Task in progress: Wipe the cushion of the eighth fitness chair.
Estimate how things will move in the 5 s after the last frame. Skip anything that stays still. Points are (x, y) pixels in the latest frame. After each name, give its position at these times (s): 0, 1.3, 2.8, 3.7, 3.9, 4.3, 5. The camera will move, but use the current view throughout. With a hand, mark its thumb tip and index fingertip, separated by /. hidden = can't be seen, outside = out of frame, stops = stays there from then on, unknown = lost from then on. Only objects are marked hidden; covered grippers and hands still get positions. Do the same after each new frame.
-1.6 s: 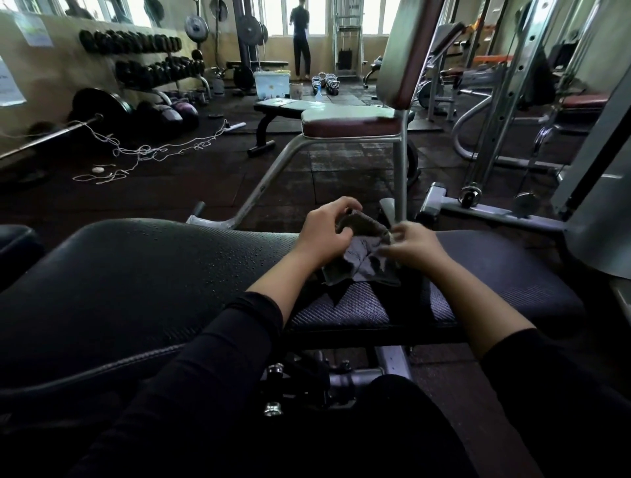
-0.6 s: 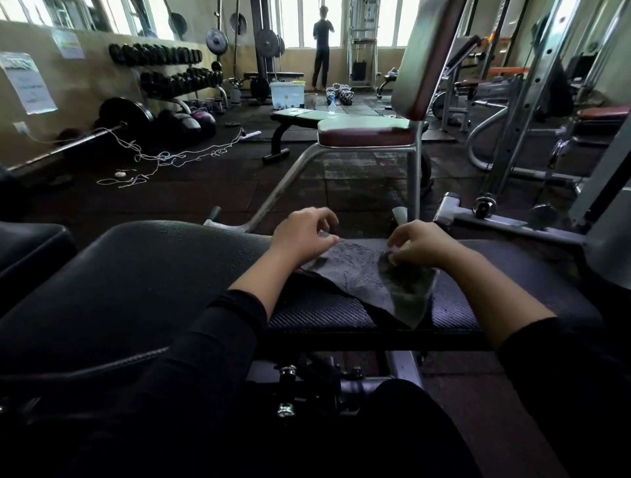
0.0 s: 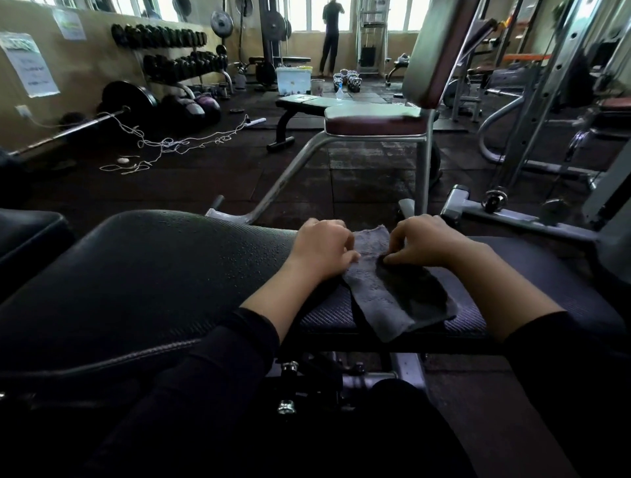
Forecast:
gray cleaning cloth: (392, 284) (388, 259) (559, 281) (575, 306) (561, 278) (569, 293) (459, 249)
left hand: (364, 252)/(350, 246) (364, 275)/(379, 266) (475, 273)/(468, 249) (476, 272)/(470, 249) (475, 272)/(470, 248) (472, 267)/(465, 245) (433, 248)/(423, 227)
right hand: (382, 258)/(387, 253) (410, 286)/(404, 280) (537, 266)/(532, 251) (513, 291)/(507, 273) (509, 263)/(501, 248) (517, 276)/(508, 263) (439, 240)/(435, 226)

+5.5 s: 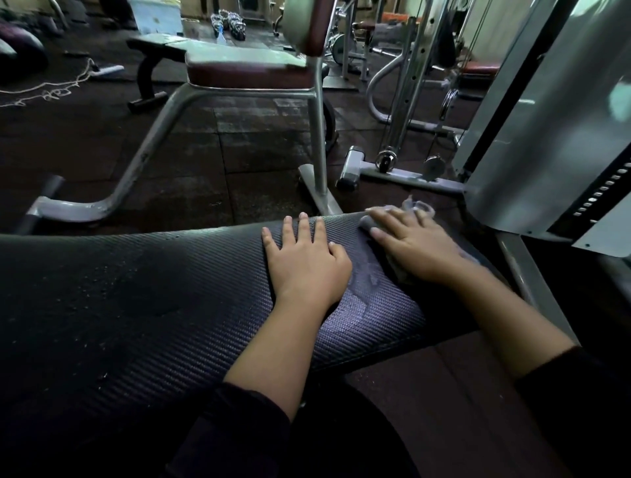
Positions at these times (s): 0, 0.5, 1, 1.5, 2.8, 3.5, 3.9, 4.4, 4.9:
gray cleaning cloth: (406, 237) (420, 225) (398, 217) (367, 251) (333, 323) (341, 243) (315, 225) (311, 242) (301, 256)
left hand: (330, 237)/(317, 209) (329, 237)/(317, 209) (330, 237)/(317, 211) (266, 259)/(265, 229) (210, 284)/(218, 248) (211, 283)/(220, 248) (187, 293)/(178, 247) (184, 291)/(173, 246) (184, 288)/(173, 246)
right hand: (368, 231)/(367, 212) (400, 220)/(397, 205) (380, 210)/(392, 197) (349, 260)/(347, 240) (331, 350)/(309, 310) (327, 251)/(323, 227) (291, 221)/(291, 204) (303, 253)/(291, 232) (297, 271)/(280, 242)

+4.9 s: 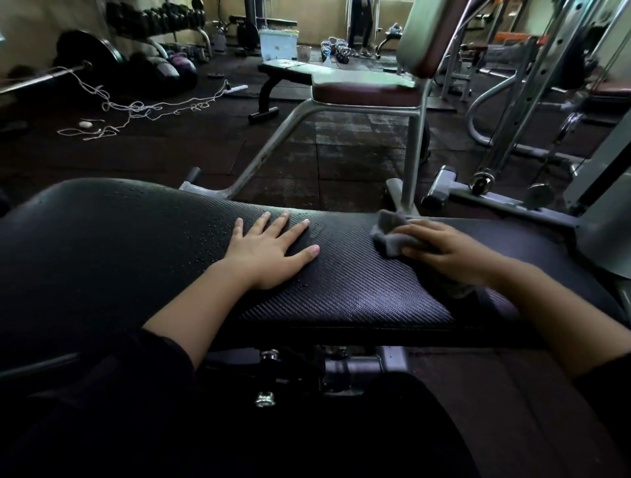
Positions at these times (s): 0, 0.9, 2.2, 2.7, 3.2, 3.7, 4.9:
gray cleaning cloth: (406, 241) (290, 234) (311, 286) (281, 206) (235, 246) (218, 238) (194, 244)
left hand: (317, 247)/(307, 217) (225, 259)/(225, 230) (222, 256)/(224, 228) (166, 263)/(167, 237) (159, 269)/(166, 242) (158, 268)/(164, 241) (89, 278)/(94, 249)
right hand: (402, 252)/(388, 229) (277, 249)/(268, 225) (314, 309)/(287, 291) (273, 214)/(268, 204) (233, 265)/(209, 246) (215, 255)/(190, 239) (173, 258)/(162, 241)

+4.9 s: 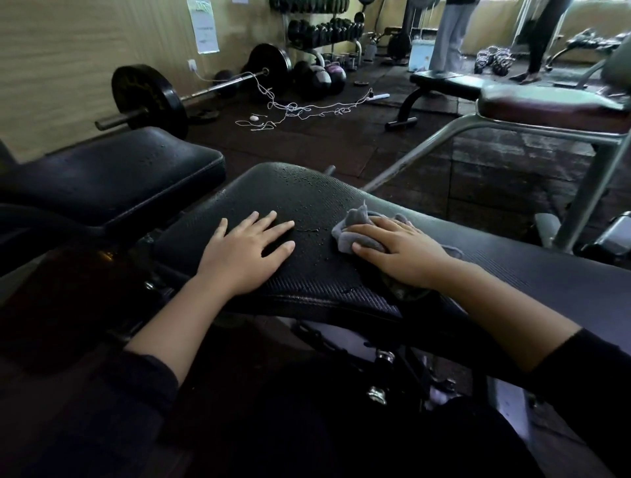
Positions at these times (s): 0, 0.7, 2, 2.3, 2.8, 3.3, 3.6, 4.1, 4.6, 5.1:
gray cleaning cloth: (370, 235) (378, 250) (347, 222) (343, 216) (341, 183) (319, 183) (339, 201) (349, 192) (313, 199) (283, 249)
left hand: (291, 241)/(293, 219) (279, 235)/(292, 217) (290, 217)/(295, 201) (289, 211)/(290, 191) (282, 209)/(275, 189) (282, 208)/(276, 187) (282, 207)/(276, 186) (280, 207)/(272, 186) (240, 221)/(244, 200) (226, 218)/(236, 202)
right hand: (353, 242)/(342, 225) (365, 260)/(346, 242) (334, 231)/(322, 215) (336, 235)/(321, 214) (338, 191)/(329, 178) (317, 189)/(310, 177) (329, 210)/(320, 196) (339, 197)/(335, 187) (303, 204)/(295, 192) (288, 268)/(268, 250)

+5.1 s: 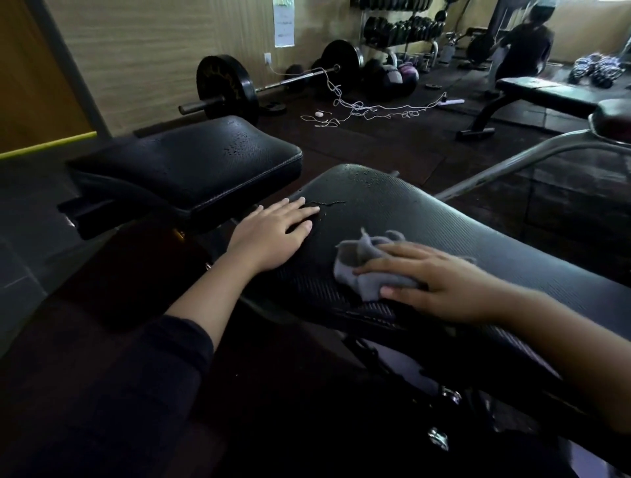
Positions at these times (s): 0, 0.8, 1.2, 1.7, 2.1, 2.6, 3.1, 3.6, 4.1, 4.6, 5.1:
gray cleaning cloth: (375, 266) (357, 236) (386, 244) (393, 182) (333, 179) (330, 172) (341, 166) (363, 192) (360, 190) (319, 194) (298, 196)
left hand: (308, 220)/(318, 204) (296, 217)/(310, 205) (302, 214)/(309, 199) (307, 208)/(310, 191) (306, 209)/(305, 190) (307, 209)/(304, 188) (304, 208)/(297, 186) (304, 211)/(289, 193) (304, 211)/(288, 189) (251, 198)/(259, 181) (233, 195)/(236, 164)
right hand: (379, 288)/(354, 263) (341, 253)/(326, 234) (387, 262)/(365, 241) (380, 179)/(379, 172) (327, 186)/(321, 171) (322, 176)/(320, 165) (330, 167)/(332, 154) (353, 196)/(345, 181) (349, 193)/(346, 180) (302, 196)/(307, 181) (279, 200)/(285, 188)

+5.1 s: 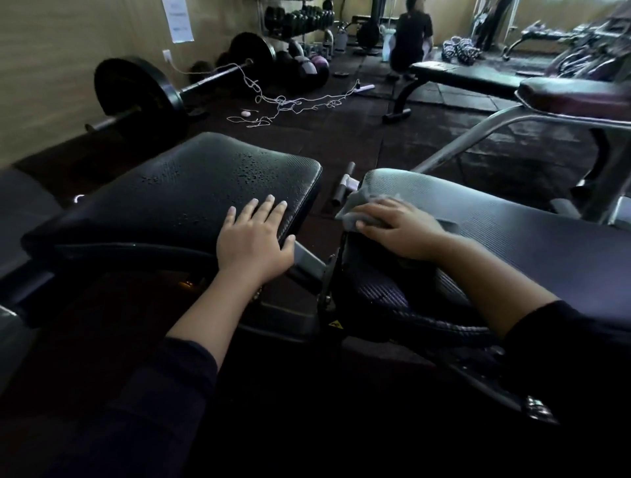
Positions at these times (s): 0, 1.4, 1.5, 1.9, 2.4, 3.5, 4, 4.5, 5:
gray cleaning cloth: (373, 217) (393, 288) (407, 262) (377, 207) (363, 196) (234, 207) (241, 229) (237, 229) (237, 214)
left hand: (291, 230)/(280, 193) (286, 221)/(279, 196) (286, 220)/(279, 196) (287, 221)/(282, 196) (277, 217)/(275, 197) (183, 199)/(191, 182) (174, 195)/(182, 178) (174, 194)/(176, 172) (175, 193)/(179, 174)
right hand: (355, 225)/(347, 209) (394, 309)/(364, 284) (413, 278)/(384, 258) (374, 222)/(355, 208) (355, 209)/(342, 196) (211, 217)/(204, 205) (240, 247)/(218, 234) (233, 250)/(210, 240) (226, 232)/(210, 223)

